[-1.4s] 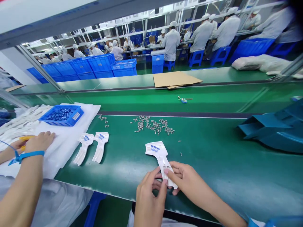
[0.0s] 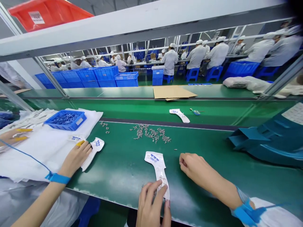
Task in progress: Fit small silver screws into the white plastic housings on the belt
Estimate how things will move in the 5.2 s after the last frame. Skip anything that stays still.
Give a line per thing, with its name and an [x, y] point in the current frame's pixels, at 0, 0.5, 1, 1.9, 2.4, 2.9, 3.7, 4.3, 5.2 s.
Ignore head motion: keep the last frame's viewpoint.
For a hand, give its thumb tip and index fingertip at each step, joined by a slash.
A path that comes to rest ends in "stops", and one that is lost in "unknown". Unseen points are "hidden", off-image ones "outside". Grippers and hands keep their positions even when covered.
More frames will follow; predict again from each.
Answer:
white plastic housing: [159, 169] [158, 165] [158, 165] [156, 165] [154, 166] [154, 167] [152, 170] [151, 168] [148, 167]
left hand: [161, 199]/[168, 188] [166, 191]/[175, 185] [169, 181]/[172, 180] [163, 189]/[159, 168] [164, 190]/[159, 170] [164, 188]/[159, 169] [160, 187]/[160, 175] [167, 193]/[161, 171] [167, 193]/[161, 171]
right hand: [184, 162]/[184, 169] [184, 171]/[182, 175] [168, 176]/[172, 180] [162, 175]/[165, 183] [163, 174]/[164, 178] [177, 150]/[175, 148] [185, 157]/[184, 159] [165, 178]/[167, 182] [159, 178]/[164, 178]

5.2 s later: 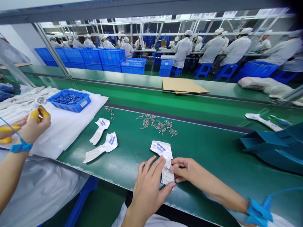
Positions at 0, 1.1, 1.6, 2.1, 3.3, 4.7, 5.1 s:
white plastic housing: [166, 158] [236, 111] stops
white plastic housing: [104, 148] hidden hidden [172, 162] [168, 167] [164, 160] [164, 158]
right hand: [166, 169]/[169, 169] [179, 135]/[176, 133] [183, 136]/[182, 138] [181, 137]/[180, 140] [168, 173]/[172, 182] [180, 151]/[176, 148] [162, 169]/[162, 167]

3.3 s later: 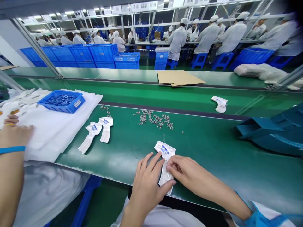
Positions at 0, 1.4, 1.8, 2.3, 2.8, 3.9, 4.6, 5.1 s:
white plastic housing: [167, 161] [162, 155] [161, 152] [162, 156] [162, 155] [165, 147] [232, 98] [232, 98]
white plastic housing: [106, 128] [106, 128] [106, 128] [106, 128] [106, 128] [106, 128] [129, 136] [142, 141]
left hand: [170, 181]/[165, 161] [164, 169]/[162, 156] [160, 167]/[165, 166] [163, 169]/[162, 157] [168, 174]/[163, 156] [164, 170]/[161, 151] [137, 158]/[140, 149] unknown
right hand: [167, 166]/[171, 175] [177, 144]/[174, 141] [160, 163]/[160, 161] [167, 160]/[169, 166] [168, 162]/[169, 166] [163, 157]/[166, 161] [179, 117]/[175, 116] [185, 127]/[182, 129]

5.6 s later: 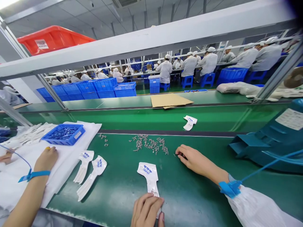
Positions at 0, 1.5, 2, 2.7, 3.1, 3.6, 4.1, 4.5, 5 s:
white plastic housing: [151, 178] [145, 178] [143, 187] [133, 190] [135, 188] [133, 188] [131, 188] [129, 188] [122, 191]
left hand: [155, 209]/[163, 200] [151, 190]/[156, 183] [158, 209]/[153, 184] [159, 212]/[153, 185] [157, 207]/[152, 185] [155, 205]/[151, 183] [156, 204]/[151, 182] [154, 203]/[149, 182] [156, 207]/[155, 191]
right hand: [179, 156]/[176, 156] [156, 188]/[158, 190] [155, 190]/[156, 195] [156, 191]/[156, 187] [167, 159]/[165, 159] [167, 160]/[163, 159] [165, 183]/[161, 185] [166, 215]/[162, 208] [158, 201]/[158, 194]

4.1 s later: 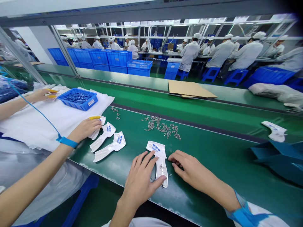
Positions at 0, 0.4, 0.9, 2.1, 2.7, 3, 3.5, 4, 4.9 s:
white plastic housing: [160, 160] [162, 159] [164, 160] [160, 161] [157, 160] [154, 160] [199, 119] [290, 121] [290, 121]
white plastic housing: [113, 147] [113, 147] [113, 147] [113, 147] [113, 147] [113, 147] [114, 145] [134, 152] [179, 169]
left hand: [162, 177]/[160, 159] [160, 176]/[159, 159] [164, 180]/[165, 167] [165, 181]/[160, 161] [166, 181]/[160, 162] [164, 180]/[159, 160] [111, 153]/[110, 144] unknown
right hand: [174, 163]/[169, 164] [171, 187]/[167, 182] [169, 176]/[167, 170] [166, 166]/[169, 174] [164, 166]/[164, 165] [161, 165]/[164, 159] [197, 122]/[195, 121] [183, 139]/[178, 134] [186, 140]/[181, 139]

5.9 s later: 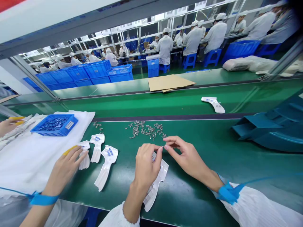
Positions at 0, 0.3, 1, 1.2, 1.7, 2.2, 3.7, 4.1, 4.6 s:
white plastic housing: [158, 180] [158, 180] [158, 180] [158, 180] [158, 180] [158, 180] [151, 181] stops
small silver screw: [163, 146] [163, 148] [166, 153] [165, 151] [166, 150] [167, 150] hidden hidden hidden
left hand: [77, 159]/[89, 154] [129, 151]/[128, 143] [162, 148]/[163, 159] [162, 149]/[164, 156] [165, 151]/[166, 154] [162, 150]/[165, 153] [153, 202]/[151, 183] [158, 202]/[155, 187] [157, 202]/[155, 188]
right hand: [166, 146]/[163, 141] [168, 151]/[162, 146] [168, 150]/[168, 146] [168, 153]/[167, 151] [170, 152]/[168, 151] [170, 152]/[171, 146] [155, 189]/[158, 195] [159, 188]/[160, 194] [161, 185]/[163, 192]

